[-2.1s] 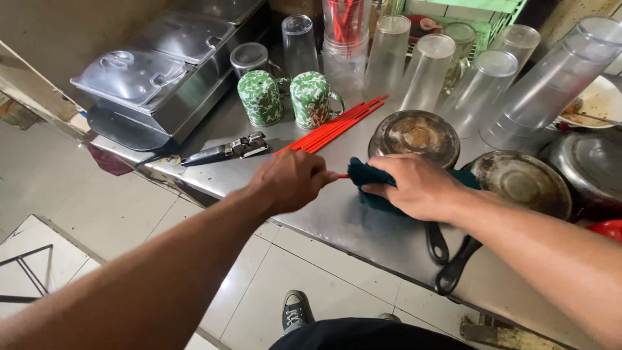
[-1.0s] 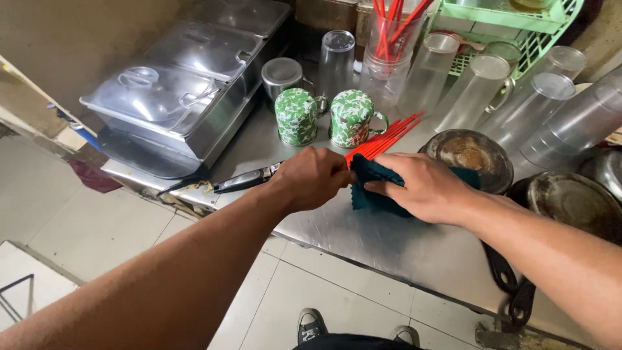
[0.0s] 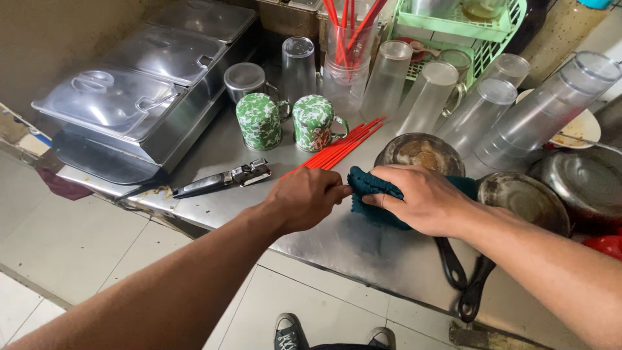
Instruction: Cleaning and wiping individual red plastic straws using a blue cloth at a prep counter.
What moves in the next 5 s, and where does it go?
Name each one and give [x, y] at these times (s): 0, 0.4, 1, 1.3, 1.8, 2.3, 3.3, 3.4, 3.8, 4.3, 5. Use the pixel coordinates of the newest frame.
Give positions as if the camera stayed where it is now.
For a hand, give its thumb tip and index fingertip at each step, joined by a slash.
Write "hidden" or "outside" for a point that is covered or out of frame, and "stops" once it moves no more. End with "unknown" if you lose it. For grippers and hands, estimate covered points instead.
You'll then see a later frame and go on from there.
dark teal cloth: [379, 197] [408, 200] [434, 210] [448, 209] [439, 221] [397, 219] [333, 206] [344, 207] [387, 204] [407, 205] [435, 220]
red plastic straw: hidden [375, 191] [401, 200] [409, 203] [399, 215] [360, 208] [299, 192] [301, 192] [317, 167] [434, 141] [385, 173]
left hand: [348, 189]/[331, 200] [364, 190]/[347, 201] [390, 199]/[366, 207] [388, 205]/[364, 216] [384, 216]/[362, 227] [350, 208]/[329, 212] [281, 188]/[277, 197] [267, 188]/[269, 196] [271, 179]/[274, 185] [385, 180]/[392, 189] [377, 187]/[391, 156]
right hand: [367, 201]/[371, 185] [396, 203]/[397, 181] [425, 212]/[427, 183] [436, 213]/[435, 193] [428, 226]/[426, 207] [386, 220]/[389, 204] [321, 203]/[328, 190] [330, 202]/[342, 193] [382, 175]/[393, 188] [429, 150]/[393, 168] [407, 196]/[412, 199]

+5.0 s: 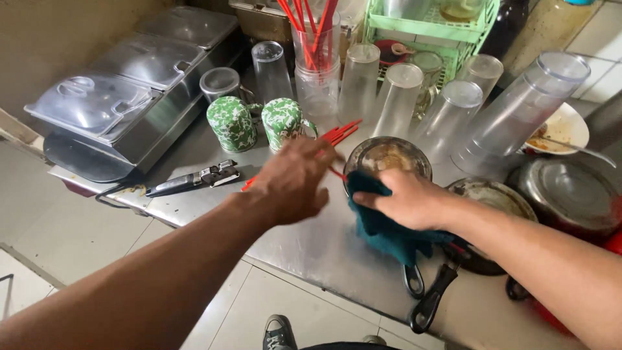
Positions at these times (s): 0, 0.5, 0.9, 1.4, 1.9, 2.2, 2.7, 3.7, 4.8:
dark teal cloth: [386, 224] [387, 212] [354, 196] [321, 183] [305, 183] [304, 192] [341, 204] [406, 209] [352, 145]
red plastic straw: [338, 174] [333, 184] [313, 175] [288, 164] [266, 168] [273, 177] [296, 178] [348, 182] [361, 120]
left hand: [325, 188]/[337, 157] [300, 178]/[286, 184] [316, 183]/[306, 183] [277, 162]/[269, 167] [244, 167]/[242, 173] [264, 177]/[255, 185] [308, 186]/[298, 190] [305, 181]/[294, 189] [335, 164]/[344, 182]
right hand: [357, 198]/[367, 202] [366, 196]/[372, 192] [334, 193]/[341, 186] [302, 177]/[318, 171] [287, 180]/[301, 170] [286, 189]/[301, 184] [330, 202]/[337, 195] [400, 192]/[409, 183] [354, 109]/[343, 116]

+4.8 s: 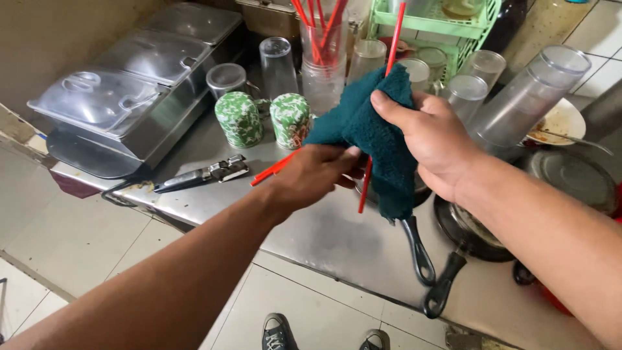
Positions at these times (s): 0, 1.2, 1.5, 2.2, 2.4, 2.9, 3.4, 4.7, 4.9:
dark teal cloth: [374, 131] [327, 203] [362, 211] [415, 233] [427, 243] [444, 235] [421, 213] [332, 191] [314, 197]
red plastic straw: [382, 107] [256, 107] [275, 125] [358, 185] hidden hidden hidden [297, 175] [284, 180]
left hand: [355, 150]/[361, 169] [230, 70]/[237, 82] [250, 94]/[247, 112] [343, 174]/[332, 176] [383, 210]/[369, 201] [413, 210]/[397, 215] [393, 194]/[383, 192] [280, 175]/[277, 181] [270, 184]/[268, 186]
right hand: [379, 95]/[365, 103] [302, 160]/[301, 175] [327, 180]/[332, 189] [370, 203]/[385, 214] [388, 214]/[398, 215] [418, 217]/[429, 218] [406, 203]/[411, 194] [311, 188]/[321, 179] [295, 193]/[308, 182]

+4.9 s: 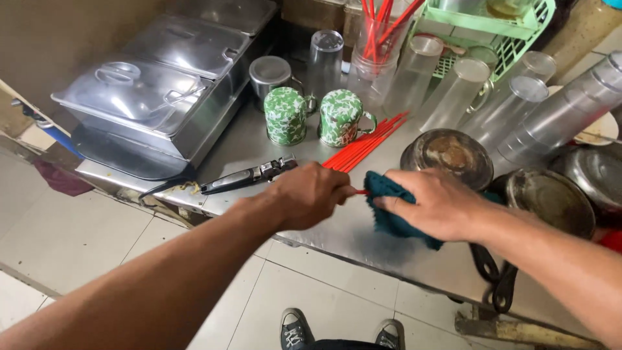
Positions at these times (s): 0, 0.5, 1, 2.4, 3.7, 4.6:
dark teal cloth: [395, 209] [401, 215] [455, 210] [494, 206] [434, 207] [492, 165]
red plastic straw: [361, 192] [386, 192] [410, 193] hidden [396, 101] [567, 124]
left hand: [348, 196]/[340, 197] [368, 196]/[361, 205] [390, 193]/[375, 200] [475, 172]/[441, 186] [424, 136]/[422, 146] [479, 164]/[466, 179]
right hand: [376, 205]/[383, 192] [380, 206]/[394, 197] [437, 206]/[450, 197] [488, 190]/[480, 175] [428, 163]/[418, 177] [540, 125]/[509, 130]

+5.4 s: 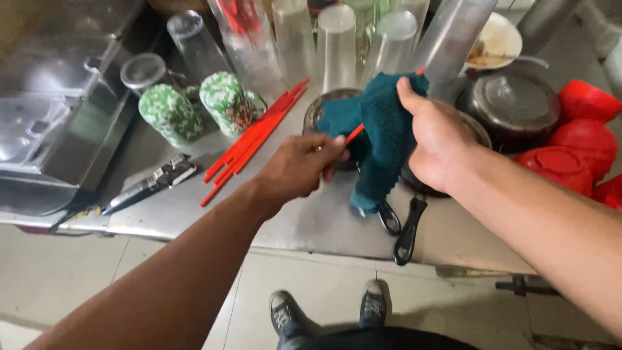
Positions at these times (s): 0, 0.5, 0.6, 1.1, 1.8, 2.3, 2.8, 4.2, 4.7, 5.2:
dark teal cloth: [379, 131] [355, 172] [351, 169] [323, 157] [284, 131] [288, 180] [297, 172] [370, 175] [347, 203] [304, 189]
red plastic straw: [358, 131] [329, 171] [324, 168] [296, 154] [276, 136] [240, 120] [256, 155] [311, 174] [305, 192] [264, 180]
left hand: [341, 140]/[341, 167] [311, 179]/[307, 212] [301, 176]/[301, 207] [266, 174]/[278, 196] [249, 156]/[255, 182] [194, 122]/[198, 126] [244, 159]/[234, 163] [273, 187]/[262, 191] [301, 199]/[283, 196] [263, 185]/[250, 180]
right hand: [405, 79]/[383, 93] [370, 121]/[360, 132] [370, 116]/[361, 126] [351, 102]/[338, 112] [304, 81]/[292, 91] [266, 158]/[281, 158] [281, 168]/[294, 154] [351, 172]/[368, 159] [318, 202]/[327, 189] [277, 185]/[298, 172]

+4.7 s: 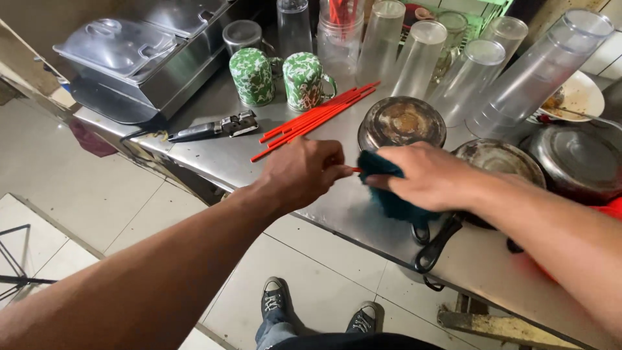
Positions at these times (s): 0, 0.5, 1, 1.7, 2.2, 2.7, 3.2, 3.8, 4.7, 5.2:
dark teal cloth: [392, 192] [355, 167] [330, 153] [333, 155] [336, 168] [377, 160] [405, 162] [408, 179] [403, 175] [377, 165]
red plastic straw: [356, 169] [323, 147] [290, 125] [274, 127] [287, 71] [323, 93] [395, 153] [401, 173] [450, 128] [365, 160]
left hand: [352, 173]/[335, 168] [322, 149]/[311, 143] [266, 122]/[257, 121] [230, 123]/[224, 129] [299, 76]/[316, 97] [321, 85]/[331, 104] [375, 155]/[371, 163] [397, 171]/[391, 179] [391, 169]/[391, 175] [356, 157]/[353, 168]
right hand: [365, 181]/[375, 175] [333, 155]/[354, 151] [316, 141]/[324, 136] [317, 141]/[327, 135] [327, 134]/[337, 147] [412, 115]/[387, 139] [452, 122]/[435, 124] [449, 141]/[432, 143] [433, 135]/[409, 146] [412, 127]/[391, 134]

